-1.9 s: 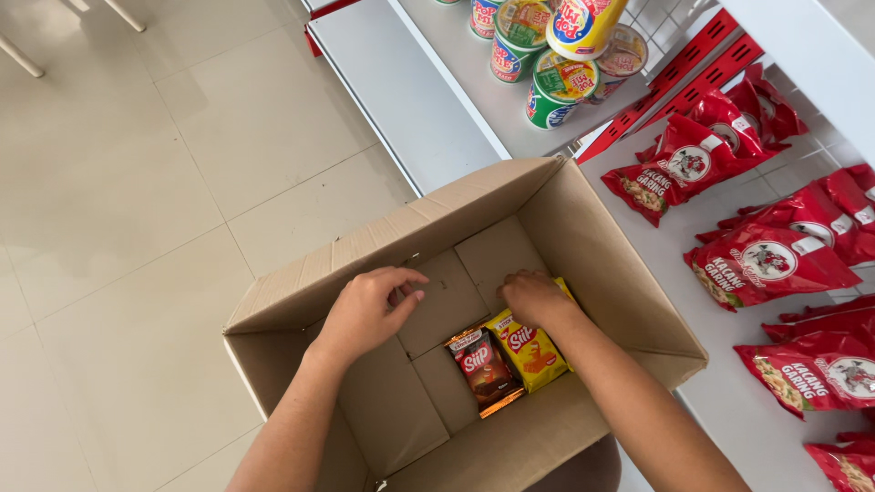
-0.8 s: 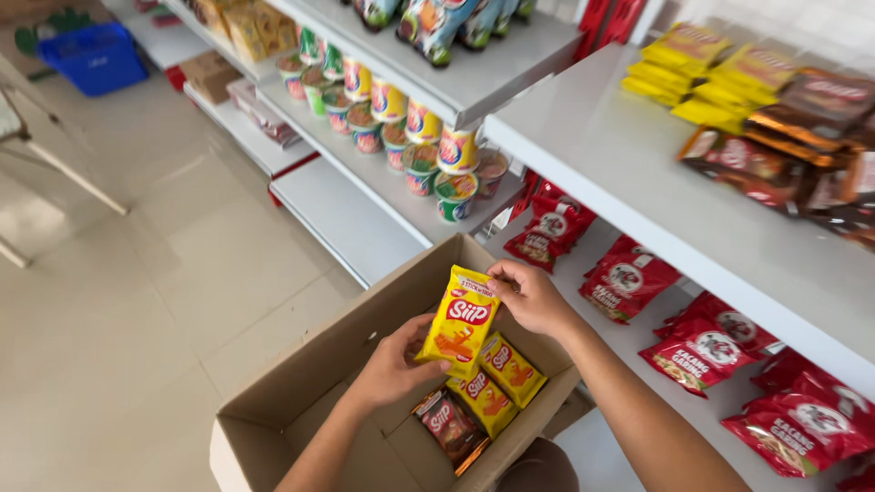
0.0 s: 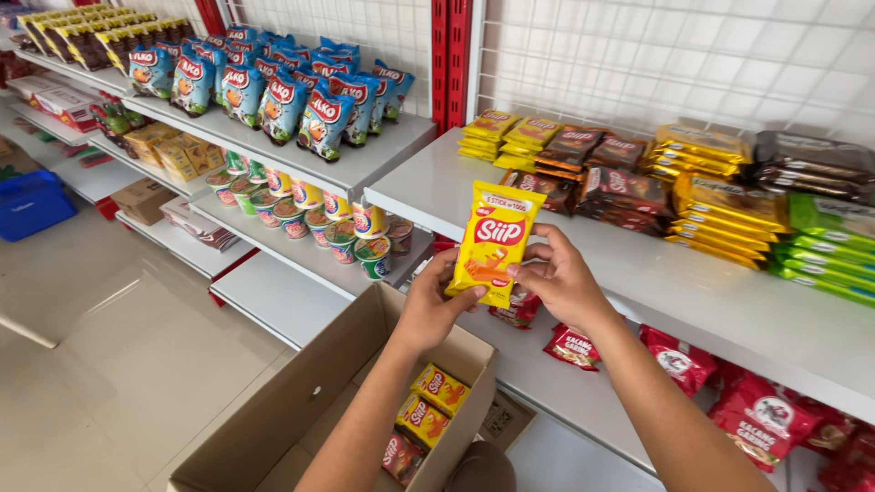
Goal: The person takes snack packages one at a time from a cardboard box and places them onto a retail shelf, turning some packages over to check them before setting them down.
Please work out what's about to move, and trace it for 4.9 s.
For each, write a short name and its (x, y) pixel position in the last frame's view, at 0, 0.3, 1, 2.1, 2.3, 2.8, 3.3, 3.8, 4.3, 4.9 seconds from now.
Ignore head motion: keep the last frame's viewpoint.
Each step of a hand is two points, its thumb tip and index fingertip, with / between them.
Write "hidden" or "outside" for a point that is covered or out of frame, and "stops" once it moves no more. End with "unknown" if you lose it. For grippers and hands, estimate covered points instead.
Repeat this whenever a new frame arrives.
yellow Siip snack pack: (495, 243) (532, 236) (505, 233) (539, 242) (535, 232) (496, 203) (478, 155) (470, 161) (470, 174) (473, 173)
left hand: (486, 292)/(472, 251) (521, 284)/(512, 238) (508, 254)/(493, 233) (477, 242)/(479, 217) (474, 235)/(484, 213) (450, 205)/(446, 195) (441, 151)/(431, 150) (436, 158)/(429, 156) (438, 165)/(433, 166) (435, 172)/(432, 166)
right hand: (510, 273)/(519, 230) (549, 268)/(563, 225) (539, 285)/(553, 241) (602, 257)/(616, 216) (587, 262)/(594, 221) (524, 239)/(556, 188) (507, 172)/(526, 143) (480, 181)/(497, 159) (484, 187)/(493, 174) (487, 186)/(504, 173)

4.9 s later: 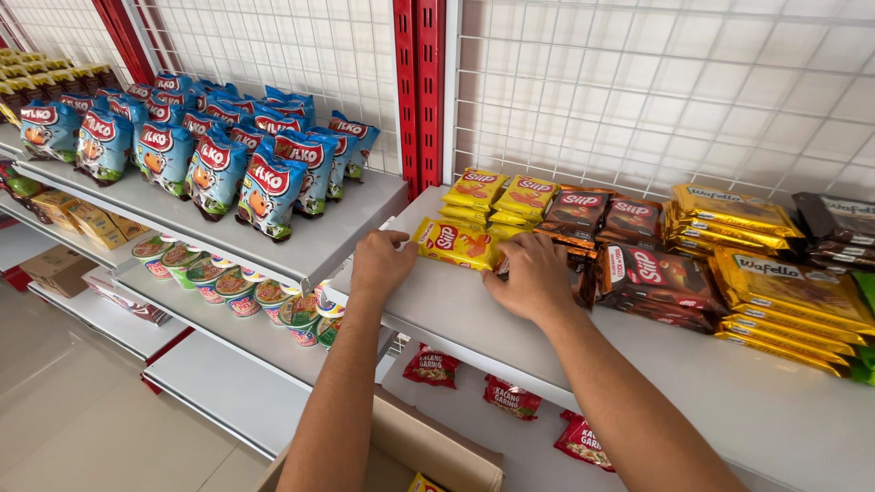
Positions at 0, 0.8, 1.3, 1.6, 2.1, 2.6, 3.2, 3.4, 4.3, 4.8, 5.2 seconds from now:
yellow Siip snack pack: (425, 485) (425, 485) (425, 485) (425, 485) (425, 485) (425, 485) (425, 485) outside (365, 479) (422, 394) (528, 311)
left hand: (413, 248)/(408, 239) outside outside outside outside outside outside outside outside (353, 404)/(368, 385) (457, 313)/(466, 302)
right hand: (484, 273)/(501, 251) outside outside outside outside outside outside/(464, 491) (488, 468)/(485, 465) (408, 465)/(413, 433) (473, 387)/(472, 352) (586, 309)/(588, 285)

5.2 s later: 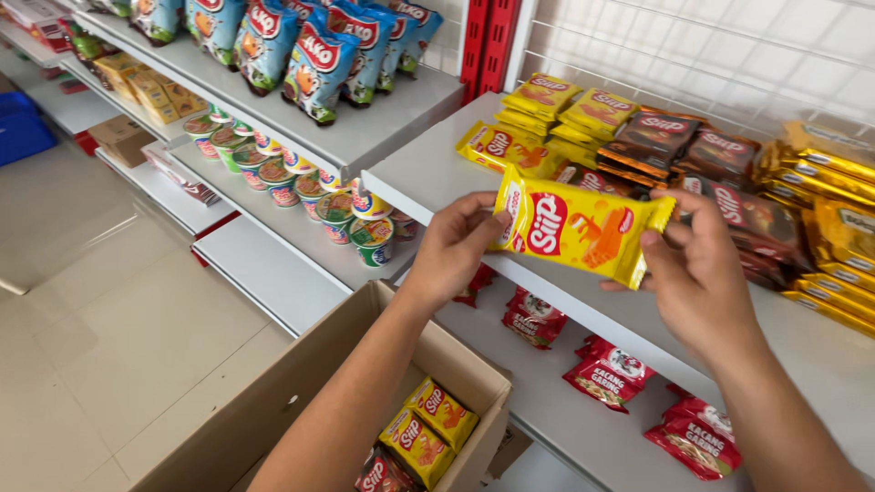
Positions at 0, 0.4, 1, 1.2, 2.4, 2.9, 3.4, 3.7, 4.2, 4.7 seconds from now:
yellow Siip snack pack: (580, 227) (592, 194) (596, 187) (604, 184) (594, 195) (565, 161) (524, 127) (514, 136) stops
left hand: (503, 213)/(513, 206) (529, 188)/(535, 172) (526, 185)/(525, 161) (513, 193)/(535, 164) (545, 190)/(539, 164) (519, 176)/(515, 138) (456, 159)/(486, 116) (454, 163)/(476, 125) (446, 168)/(469, 133) (457, 167)/(477, 131)
right hand: (649, 231)/(657, 206) (652, 204)/(652, 180) (661, 208)/(662, 187) (667, 219)/(664, 186) (650, 229)/(652, 211) (593, 221)/(617, 183) (547, 171)/(564, 146) (535, 171)/(550, 157) stops

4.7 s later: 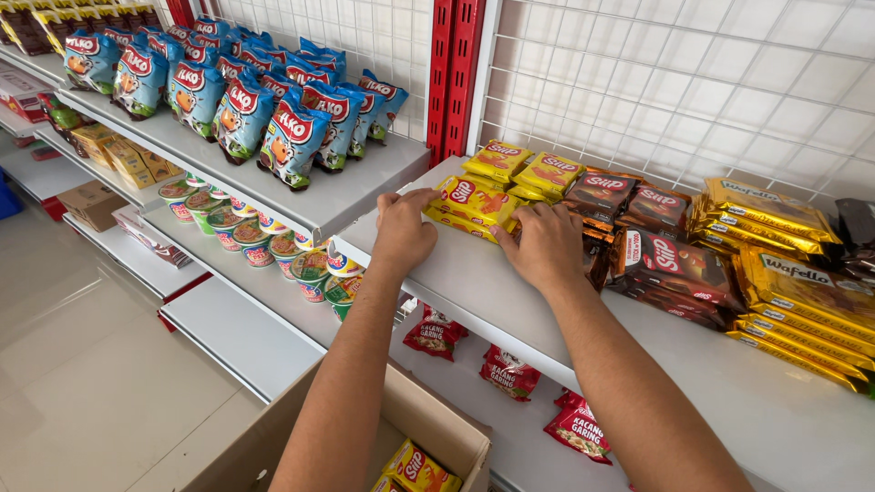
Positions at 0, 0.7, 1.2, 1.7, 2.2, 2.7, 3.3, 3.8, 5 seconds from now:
yellow Siip snack pack: (422, 471) (422, 471) (422, 471) (422, 471) (422, 471) (424, 491) (413, 483) (358, 478) (460, 411)
left hand: (423, 231)/(441, 197) (410, 300)/(426, 288) outside outside outside outside outside outside (404, 438)/(403, 384)
right hand: (497, 229)/(515, 218) (448, 337)/(448, 335) outside outside (406, 459)/(394, 452) (415, 461)/(419, 466) (408, 448)/(413, 457) (367, 433)/(364, 443) (532, 381)/(523, 349)

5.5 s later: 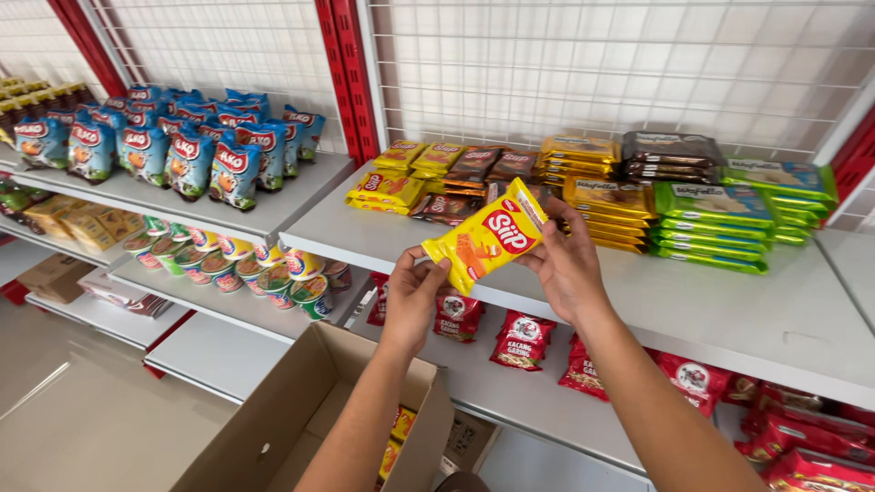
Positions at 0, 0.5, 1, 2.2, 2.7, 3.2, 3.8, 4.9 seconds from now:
yellow Siip snack pack: (487, 236) (513, 235) (511, 223) (516, 224) (490, 222) (470, 219) (397, 167) (380, 176)
left hand: (449, 262)/(445, 247) (492, 241)/(486, 223) (491, 233)/(493, 218) (499, 244)/(490, 224) (495, 237)/(465, 215) (434, 230)/(426, 206) (366, 178)/(364, 171) (344, 188)/(345, 174)
right hand: (542, 225)/(543, 206) (515, 238)/(530, 201) (527, 240)/(535, 214) (528, 258)/(535, 226) (504, 268)/(498, 229) (489, 256)/(505, 206) (418, 195)/(423, 167) (402, 198)/(406, 180)

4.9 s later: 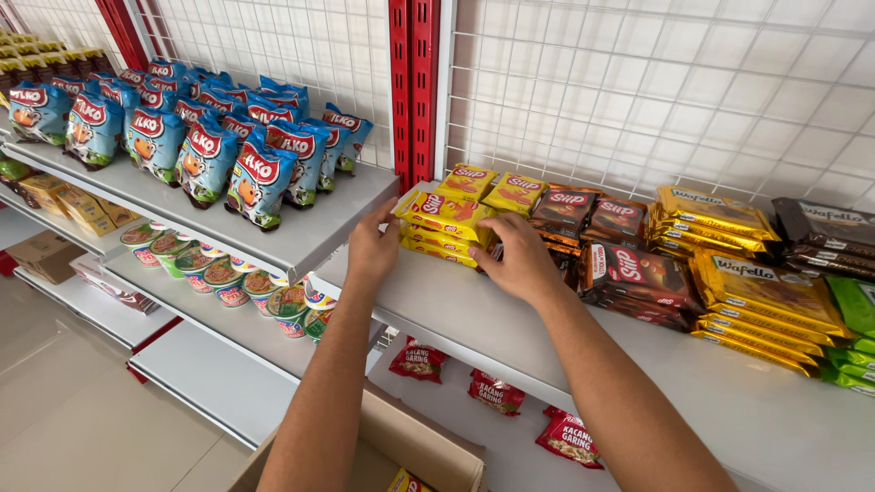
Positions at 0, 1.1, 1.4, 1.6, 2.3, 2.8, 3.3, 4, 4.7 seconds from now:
brown Siip snack pack: hidden outside outside outside outside outside outside (369, 464) (599, 400)
left hand: (395, 221)/(398, 202) outside outside outside outside outside outside outside/(355, 485) (558, 433)/(555, 398)
right hand: (474, 247)/(481, 223) outside outside outside outside outside outside outside/(394, 421) (627, 433)/(627, 380)

